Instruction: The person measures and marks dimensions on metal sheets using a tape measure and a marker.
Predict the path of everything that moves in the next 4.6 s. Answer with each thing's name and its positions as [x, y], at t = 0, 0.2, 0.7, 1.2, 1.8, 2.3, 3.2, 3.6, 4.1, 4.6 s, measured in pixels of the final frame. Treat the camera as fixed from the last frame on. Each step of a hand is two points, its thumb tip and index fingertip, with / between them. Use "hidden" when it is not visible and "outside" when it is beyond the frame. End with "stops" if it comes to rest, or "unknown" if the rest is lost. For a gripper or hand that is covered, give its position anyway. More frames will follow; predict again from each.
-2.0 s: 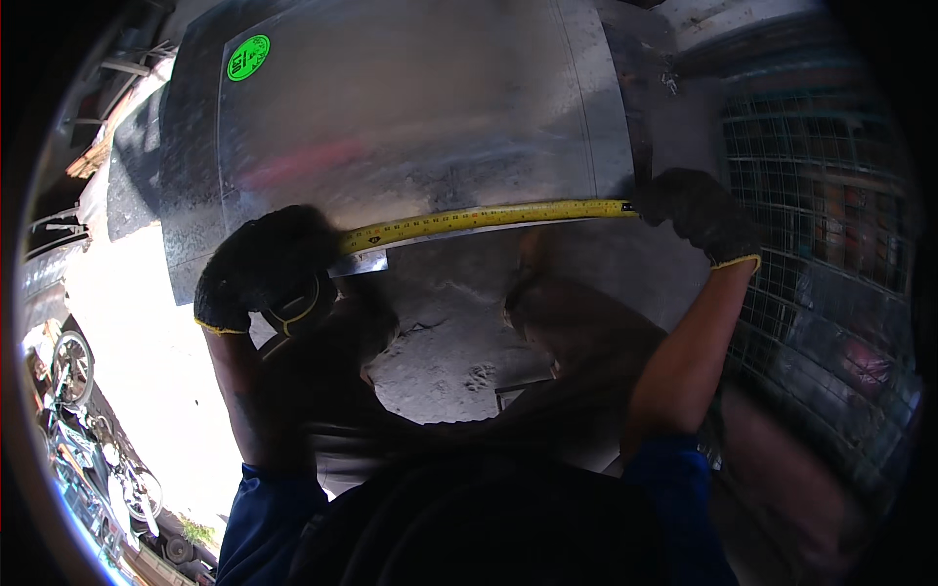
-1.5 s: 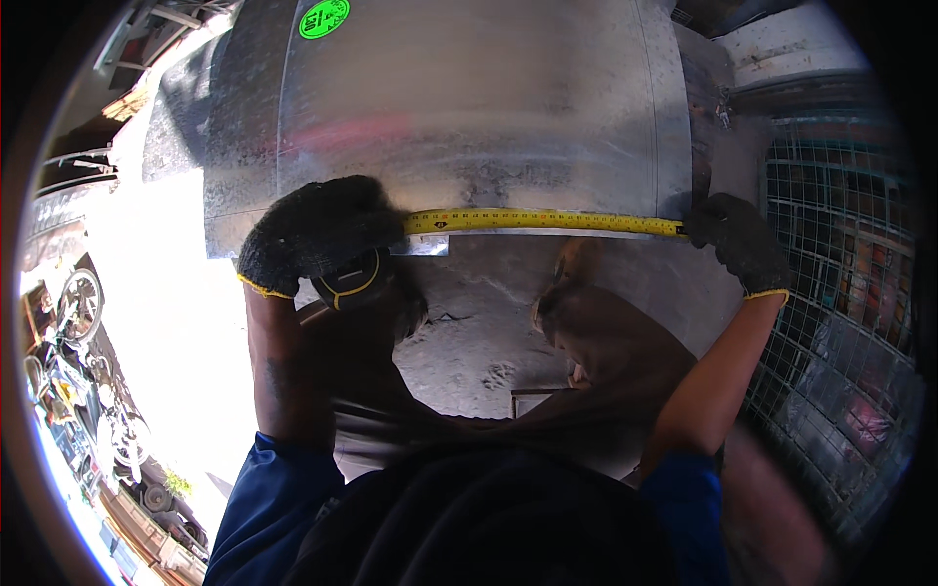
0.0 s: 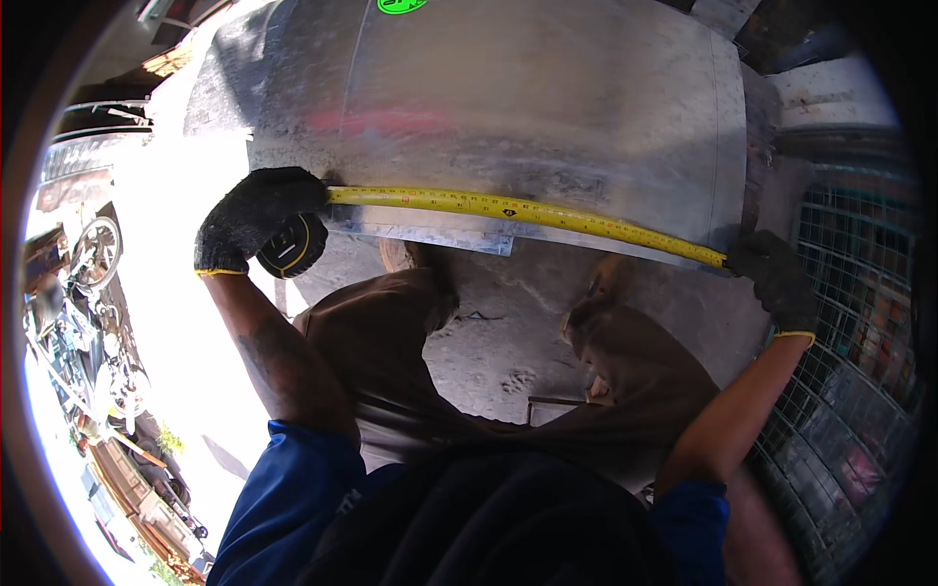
yellow and black tape measure: [292, 243] [287, 249] [325, 243] [317, 244] [283, 254] [287, 250] [390, 212] [417, 193] [444, 160] [481, 150]
left hand: [305, 192]/[302, 199] [310, 196]/[305, 212] [315, 205]/[321, 187] [275, 218]/[273, 199] [240, 225]/[236, 209] [296, 210]/[300, 201] [412, 178]/[430, 141] [447, 168]/[457, 149] [457, 128]/[453, 115] [494, 145]/[500, 123]
right hand: [739, 255]/[740, 258] [742, 252]/[741, 254] [768, 254]/[761, 241] [755, 258]/[750, 246] [799, 235]/[794, 221] [745, 267]/[740, 264] [742, 255]/[744, 255] [744, 257]/[744, 258] [812, 228]/[815, 206] [823, 219]/[817, 180]

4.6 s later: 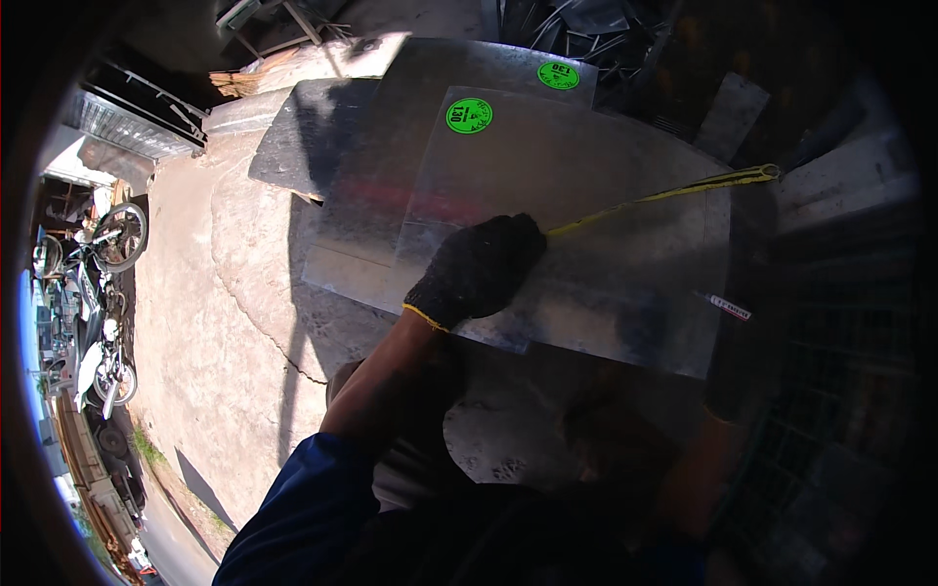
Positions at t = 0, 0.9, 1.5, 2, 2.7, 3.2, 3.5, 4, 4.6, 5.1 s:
yellow and black tape measure: [513, 267] [492, 284] [541, 356] [508, 386] [503, 376] [508, 381] [507, 405] [533, 400] [503, 421] [523, 378]
white marker with red label: [730, 308] [658, 323] [654, 329] [644, 351] [641, 355] [630, 359] [640, 377] [644, 347] [794, 352] [664, 295]
left hand: [524, 264]/[531, 246] [517, 260]/[526, 244] [590, 284]/[598, 305] [566, 317]/[576, 370] [553, 315]/[558, 340] [553, 307]/[565, 334] [572, 380]/[573, 384] [591, 334]/[596, 360] [577, 349]/[577, 365] [550, 262]/[567, 311]
right hand: [783, 321]/[781, 289] [623, 330]/[625, 309] [632, 323]/[626, 300] [613, 344]/[600, 349] [614, 343]/[589, 343] [621, 348]/[594, 331] [624, 344]/[626, 337] [617, 349]/[606, 328] [774, 330]/[762, 309] [669, 309]/[689, 256]

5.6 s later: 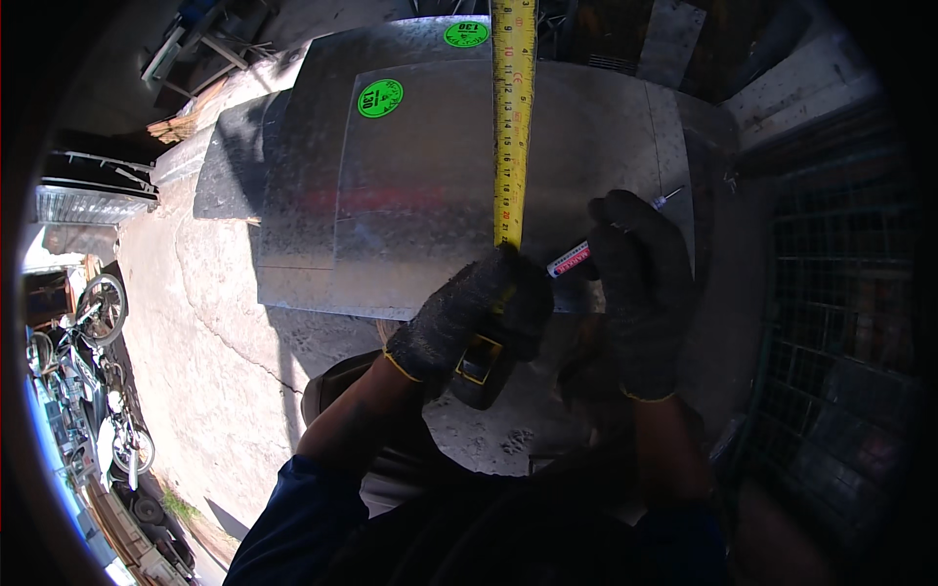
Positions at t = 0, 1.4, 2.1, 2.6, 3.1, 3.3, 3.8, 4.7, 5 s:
yellow and black tape measure: [478, 366] [494, 339] [502, 342] [494, 311] [507, 285] [498, 247] [489, 224] [411, 402] [333, 334]
white marker with red label: [598, 243] [573, 243] [567, 256] [595, 206] [742, 197] [728, 196] [738, 327] [659, 384] [721, 320]
left hand: [491, 251]/[518, 294] [471, 217]/[498, 247] [472, 222]/[508, 238] [466, 186]/[508, 200] [491, 165]/[526, 199] [465, 150]/[506, 174] [498, 172]/[501, 172] [455, 375]/[474, 362] [351, 295]/[376, 276]
right hand: [598, 252]/[612, 204] [550, 267]/[570, 229] [551, 272]/[556, 244] [599, 224]/[594, 182] [728, 147]/[709, 119] [719, 152]/[709, 119] [727, 282]/[728, 253] [660, 373]/[660, 340] [714, 304]/[722, 285]

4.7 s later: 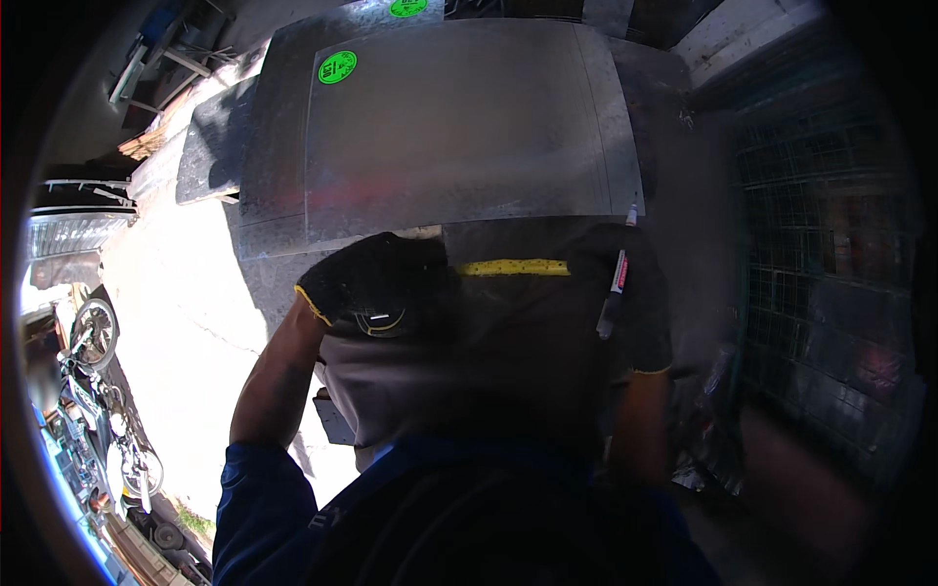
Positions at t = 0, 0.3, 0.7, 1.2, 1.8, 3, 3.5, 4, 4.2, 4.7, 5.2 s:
yellow and black tape measure: [381, 316] [307, 267] [304, 279] [298, 278] [291, 272] stops
white marker with red label: [619, 275] [678, 222] [662, 220] [663, 224] [587, 202] [541, 175] [540, 176] [537, 175] [537, 175] [537, 175] [545, 167]
left hand: [422, 291]/[438, 277] [323, 237]/[344, 217] [314, 251]/[332, 237] [311, 245]/[334, 235] [315, 232]/[331, 223] [325, 222]/[329, 224] [323, 231]/[328, 223] [317, 231]/[329, 225] stops
right hand: [617, 263]/[611, 232] [668, 208]/[673, 190] [647, 211]/[657, 190] [649, 217]/[657, 194] [536, 182]/[527, 166] [484, 174]/[502, 183] [485, 177]/[503, 183] [484, 177]/[511, 184] [485, 178]/[509, 185] [487, 176]/[507, 184] [491, 162]/[508, 174]

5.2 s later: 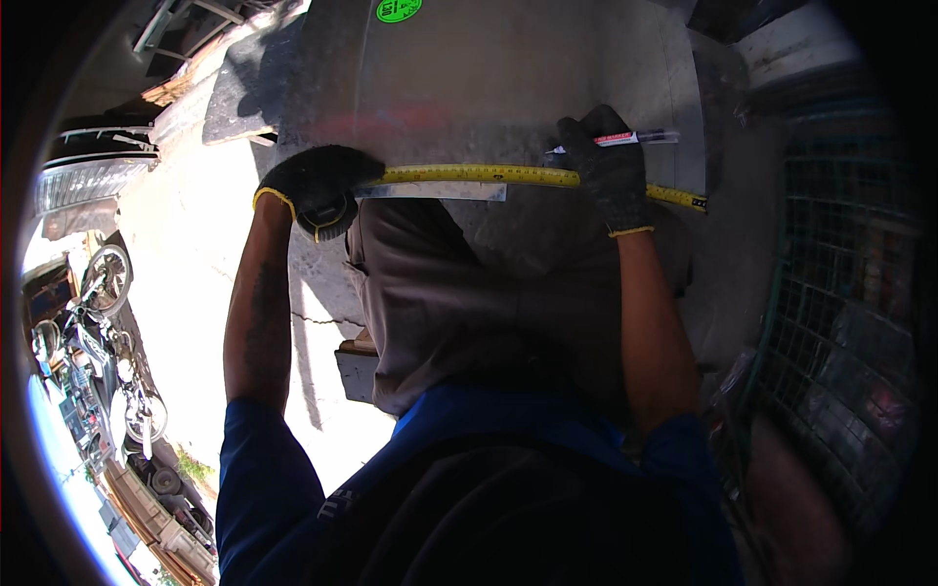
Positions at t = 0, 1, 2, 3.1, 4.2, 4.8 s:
yellow and black tape measure: [327, 214] [344, 74] [356, 28] [355, 31] [337, 40] [342, 36]
white marker with red label: [617, 139] [708, 201] [683, 48] [725, 60] outside outside
left hand: [353, 181]/[373, 171] [381, 38]/[382, 39] outside/[370, 18] [395, 6]/[385, 12] [400, 2]/[378, 23] outside/[382, 19]
right hand: [562, 125]/[577, 139] [696, 159]/[687, 142] [683, 32]/[690, 28] [708, 25]/[708, 21] outside outside

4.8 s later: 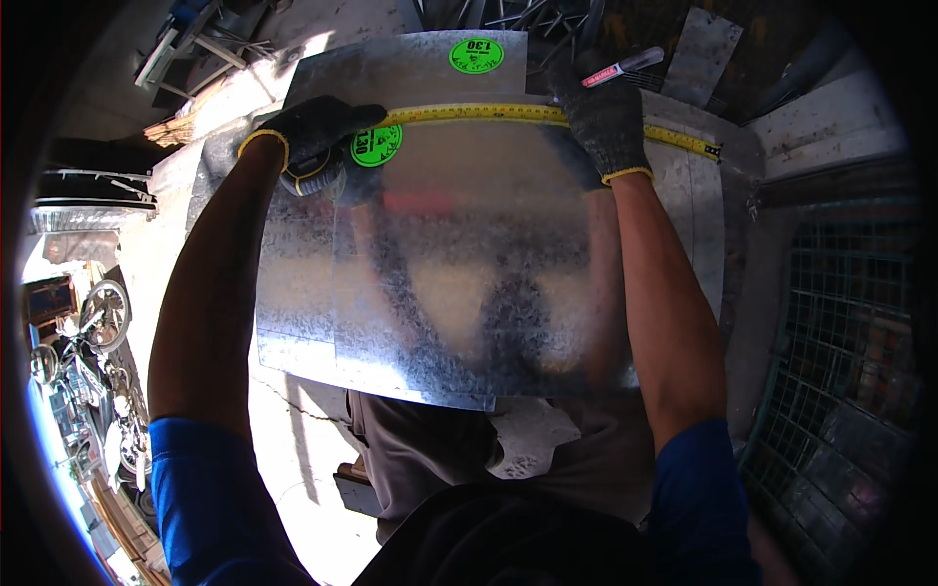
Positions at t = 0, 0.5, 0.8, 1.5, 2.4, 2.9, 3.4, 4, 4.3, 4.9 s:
yellow and black tape measure: [314, 170] [312, 171] [312, 168] [311, 204] [285, 201] stops
white marker with red label: [608, 72] [611, 73] [646, 119] [725, 365] [616, 301] [610, 292] [630, 280] [602, 215] [613, 137] outside
left hand: [384, 112]/[361, 139] [385, 115]/[364, 140] [379, 116]/[360, 140] [377, 181]/[327, 139] [332, 223]/[286, 191] [344, 227]/[282, 192] [483, 232]/[454, 176] [502, 146]/[468, 103] [488, 134]/[456, 101] [495, 155]/[455, 114]
right hand: [550, 67]/[562, 71] [556, 67]/[565, 72] [580, 78]/[579, 85] [708, 295]/[684, 274] [617, 296]/[633, 266] [612, 287]/[637, 236] [617, 279]/[627, 258] [622, 159]/[622, 151] [609, 95]/[607, 82] unknown

